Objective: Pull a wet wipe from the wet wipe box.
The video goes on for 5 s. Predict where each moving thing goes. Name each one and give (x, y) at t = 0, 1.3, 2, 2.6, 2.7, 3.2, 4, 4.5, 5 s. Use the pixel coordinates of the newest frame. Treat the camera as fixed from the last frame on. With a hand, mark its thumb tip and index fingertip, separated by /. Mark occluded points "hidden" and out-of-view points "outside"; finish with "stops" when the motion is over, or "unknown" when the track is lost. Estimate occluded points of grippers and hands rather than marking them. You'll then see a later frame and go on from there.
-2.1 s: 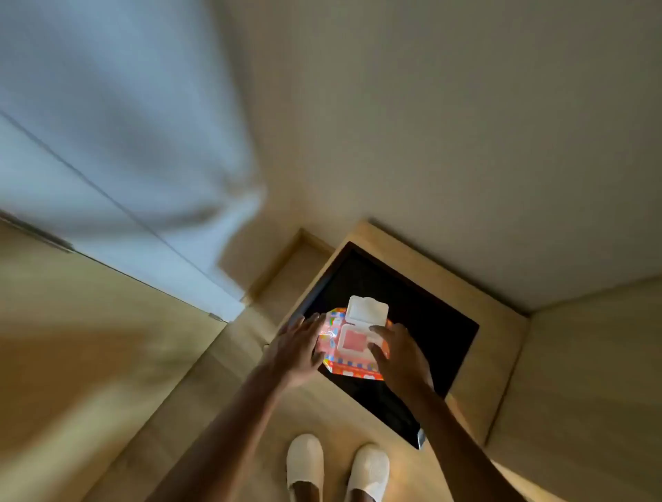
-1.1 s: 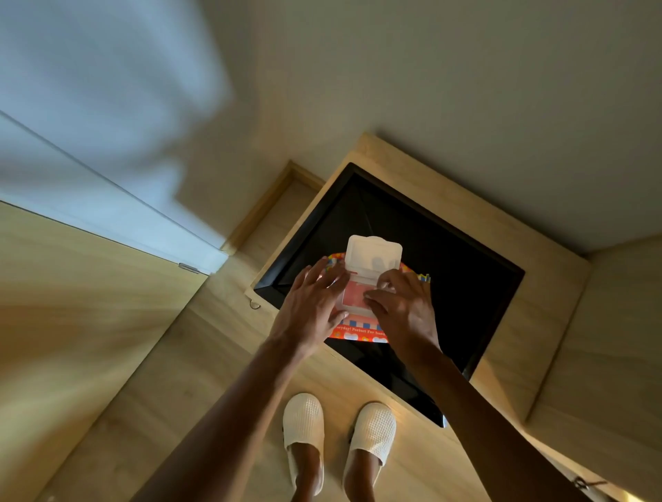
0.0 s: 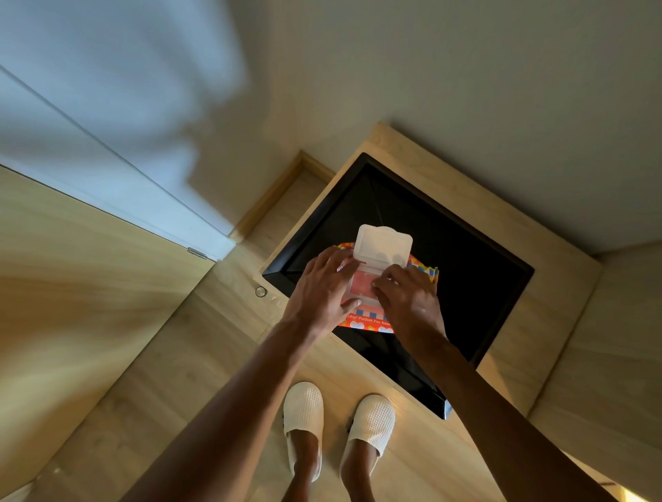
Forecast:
white wet wipe: hidden hidden (377, 287) (379, 279) (377, 282) (390, 286) stops
right hand: (377, 305)/(383, 287) (375, 306)/(382, 287) (385, 283)/(386, 282) (389, 265)/(388, 270) (387, 272)/(386, 276) (408, 291)/(409, 287) (420, 275)/(435, 267) (377, 303)/(399, 291) (416, 281)/(416, 276)

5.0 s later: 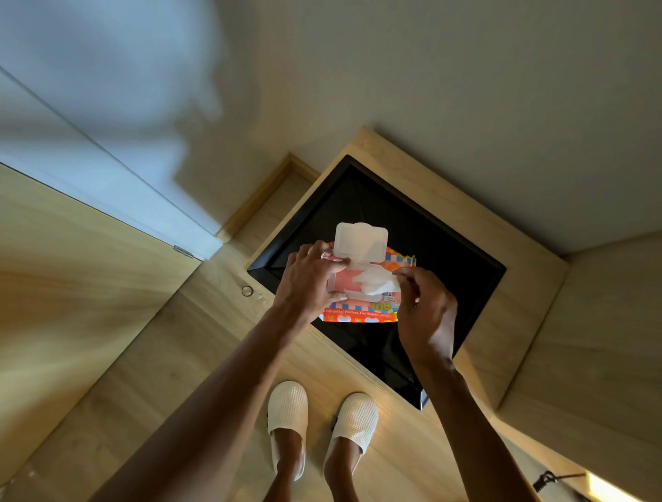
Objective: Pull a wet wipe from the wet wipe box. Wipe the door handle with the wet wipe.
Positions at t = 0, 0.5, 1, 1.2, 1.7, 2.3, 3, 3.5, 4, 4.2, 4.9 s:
white wet wipe: (376, 279) (384, 277) (393, 275) (399, 264) (400, 255) (401, 260) (386, 283) (380, 276) hidden hidden hidden
left hand: (347, 297)/(343, 257) (349, 294)/(346, 254) (349, 294)/(345, 256) (349, 294)/(344, 257) (356, 291)/(345, 252) (389, 272)/(384, 257) (382, 259)/(379, 258) (376, 262)/(366, 272) unknown
right hand: (398, 278)/(398, 272) (413, 276)/(414, 258) (428, 254)/(425, 245) (453, 239)/(448, 236) (444, 246)/(442, 237) (445, 252)/(440, 238) (427, 257)/(404, 261) (422, 268)/(416, 269) unknown

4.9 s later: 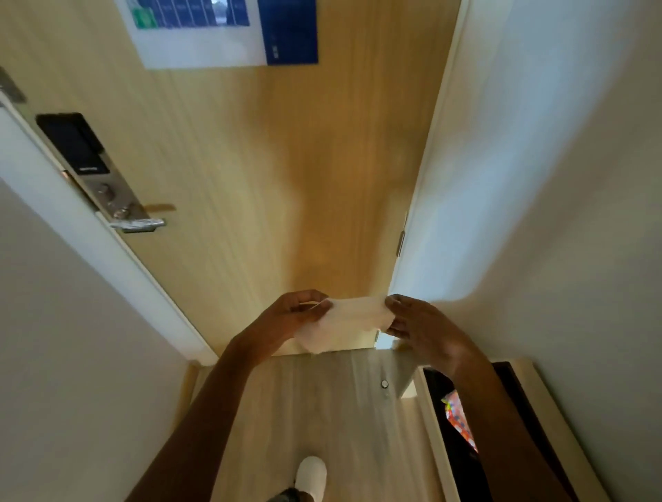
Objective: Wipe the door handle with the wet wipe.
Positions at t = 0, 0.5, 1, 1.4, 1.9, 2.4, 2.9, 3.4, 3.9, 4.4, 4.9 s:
white wet wipe: (345, 321) (230, 314) (128, 304) (105, 279) (86, 298) (97, 311) (115, 300) (116, 277) (123, 253) (137, 208) (124, 223)
left hand: (331, 303)/(337, 309) (213, 296)/(230, 311) (109, 297)/(127, 291) (76, 273)/(113, 283) (67, 279)/(69, 269) (71, 305)/(83, 282) (92, 284)/(96, 279) (82, 273)/(87, 270) (95, 248)/(97, 241) (78, 207)/(83, 210) (73, 197)/(88, 212)
right hand: (387, 301)/(378, 309) (244, 296)/(244, 274) (148, 292)/(153, 270) (104, 259)/(98, 236) (99, 281)/(112, 255) (124, 298)/(108, 283) (157, 291)/(126, 288) (130, 260)/(134, 262) (135, 236)/(130, 240) (137, 223)/(132, 211) (110, 221)/(125, 207)

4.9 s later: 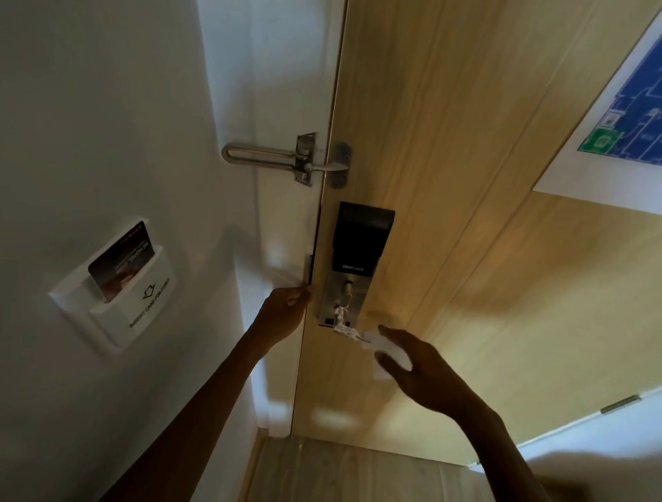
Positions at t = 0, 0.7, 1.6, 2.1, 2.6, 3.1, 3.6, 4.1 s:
white wet wipe: (389, 353) (394, 354) (382, 340) (356, 348) (376, 355) (398, 359) (419, 323) (391, 343)
left hand: (309, 288)/(314, 305) (312, 290)/(316, 291) (314, 282)/(313, 306) (310, 282)/(320, 299) (313, 282)/(315, 306) (314, 285)/(321, 302) (319, 285)/(315, 308) (320, 283)/(321, 305)
right hand: (379, 350)/(379, 322) (393, 345)/(385, 334) (391, 320)/(381, 321) (353, 335)/(353, 324) (366, 335)/(363, 336) (387, 341)/(383, 345) (422, 311)/(420, 304) (390, 328)/(393, 344)

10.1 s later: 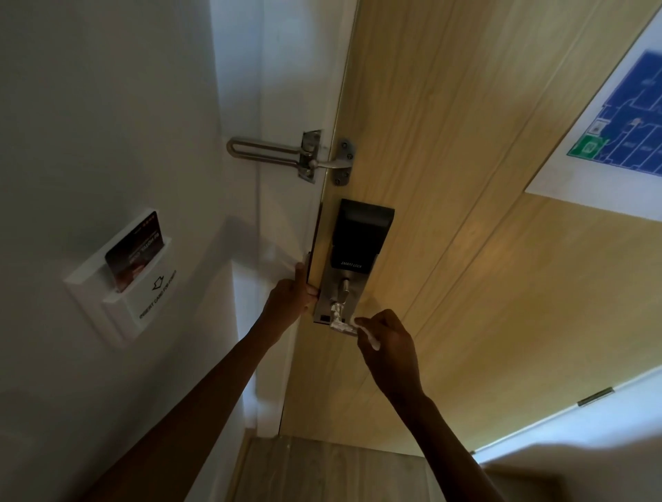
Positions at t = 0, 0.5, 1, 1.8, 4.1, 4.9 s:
white wet wipe: (367, 335) (357, 336) (379, 338) (363, 336) (366, 334) (403, 356)
right hand: (358, 333)/(354, 319) (355, 341)/(357, 325) (383, 346)/(381, 334) (364, 336)/(358, 328) (358, 336)/(353, 333) (402, 349)/(397, 346)

